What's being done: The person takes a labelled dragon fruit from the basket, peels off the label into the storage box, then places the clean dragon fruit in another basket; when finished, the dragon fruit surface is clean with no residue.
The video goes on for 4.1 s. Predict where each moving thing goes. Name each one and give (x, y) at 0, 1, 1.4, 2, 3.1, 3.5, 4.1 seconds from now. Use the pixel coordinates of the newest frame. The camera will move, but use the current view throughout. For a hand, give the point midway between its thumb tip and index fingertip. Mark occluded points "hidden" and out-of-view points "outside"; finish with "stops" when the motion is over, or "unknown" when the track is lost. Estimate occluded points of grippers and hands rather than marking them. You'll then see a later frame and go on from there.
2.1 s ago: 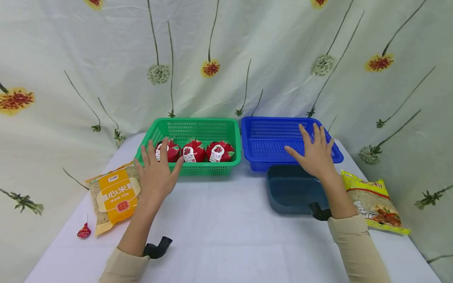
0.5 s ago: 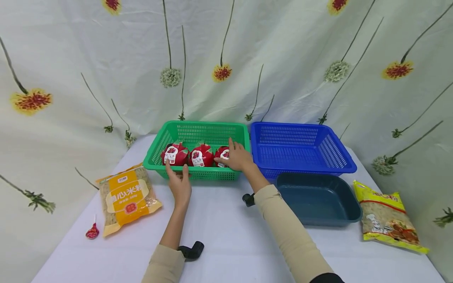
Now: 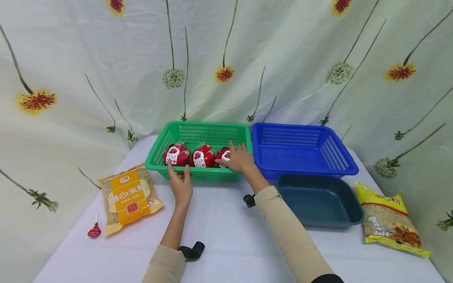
red dragon fruit: (227, 157) (228, 158) (228, 157) (228, 158) (229, 154) (229, 149) (243, 161)
white fruit label sticker: (225, 159) (226, 158) (225, 157) (225, 157) (227, 155) (231, 150) (253, 167)
right hand: (214, 150) (214, 151) (212, 152) (210, 152) (210, 149) (214, 142) (228, 161)

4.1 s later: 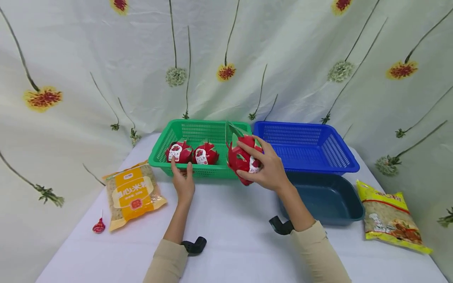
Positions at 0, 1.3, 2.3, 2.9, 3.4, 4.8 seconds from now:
red dragon fruit: (245, 158) (241, 206) (240, 206) (238, 204) (237, 205) (231, 203)
white fruit label sticker: (254, 164) (248, 207) (250, 206) (249, 203) (249, 205) (241, 202)
left hand: (173, 159) (174, 158) (174, 158) (174, 158) (190, 165) (223, 200)
right hand: (230, 157) (224, 209) (242, 202) (240, 201) (240, 203) (243, 195)

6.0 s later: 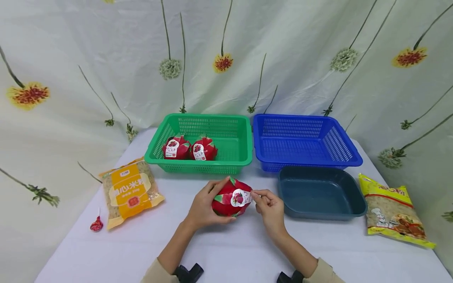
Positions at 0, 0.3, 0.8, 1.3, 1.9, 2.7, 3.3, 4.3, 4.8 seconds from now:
red dragon fruit: (231, 199) (233, 199) (237, 200) (237, 201) (237, 201) (238, 200) (237, 201) (255, 181) (288, 119)
white fruit label sticker: (241, 198) (242, 200) (287, 203) (310, 191) (307, 195) stops
left hand: (223, 198) (225, 197) (229, 198) (229, 198) (229, 199) (229, 198) (228, 200) (242, 180) (278, 115)
right hand: (243, 193) (243, 198) (287, 193) (303, 181) (297, 188) (296, 192) (320, 165) (336, 152) (335, 152)

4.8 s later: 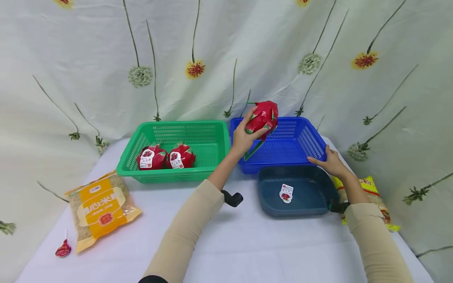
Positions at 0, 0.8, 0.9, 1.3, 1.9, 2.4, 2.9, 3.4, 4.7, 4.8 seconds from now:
red dragon fruit: (262, 120) (271, 144) (271, 144) (273, 145) (278, 148) (297, 147) stops
left hand: (252, 117) (268, 137) (268, 139) (267, 143) (268, 146) (287, 147) (286, 147) (242, 135) (139, 169) (139, 169)

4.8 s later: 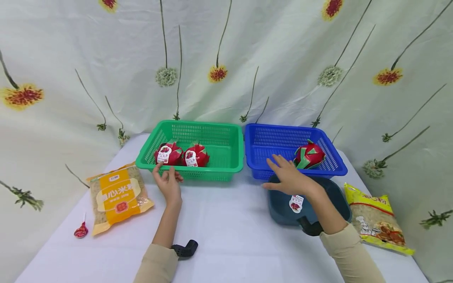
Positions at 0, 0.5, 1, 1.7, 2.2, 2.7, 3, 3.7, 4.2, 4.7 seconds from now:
red dragon fruit: (196, 156) (196, 156) (195, 158) (197, 157) (220, 142) (243, 198) (241, 222) (232, 205) (230, 204) (228, 204)
white fruit label sticker: (190, 159) (190, 159) (191, 159) (195, 159) (221, 143) (250, 206) (248, 229) (241, 209) (239, 207) (238, 206)
right hand: (256, 172) (195, 141) (181, 149) (183, 151) (209, 134) (237, 192) (233, 217) (232, 197) (230, 200) (230, 201)

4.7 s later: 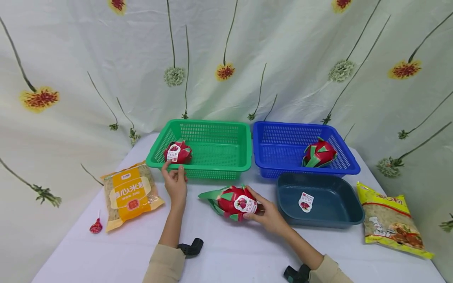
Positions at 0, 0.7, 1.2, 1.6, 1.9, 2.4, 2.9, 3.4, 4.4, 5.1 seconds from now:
white fruit label sticker: (246, 204) (242, 200) (239, 203) (235, 201) (235, 201) (237, 204) (237, 203) (237, 202) (238, 203) (320, 195)
left hand: (166, 162) (223, 198) (225, 203) (221, 201) (221, 201) (222, 203) (223, 202) (223, 202) (226, 202) (229, 202)
right hand: (237, 200) (236, 199) (233, 201) (237, 196) (238, 194) (237, 196) (238, 198) (238, 195) (238, 202) (315, 186)

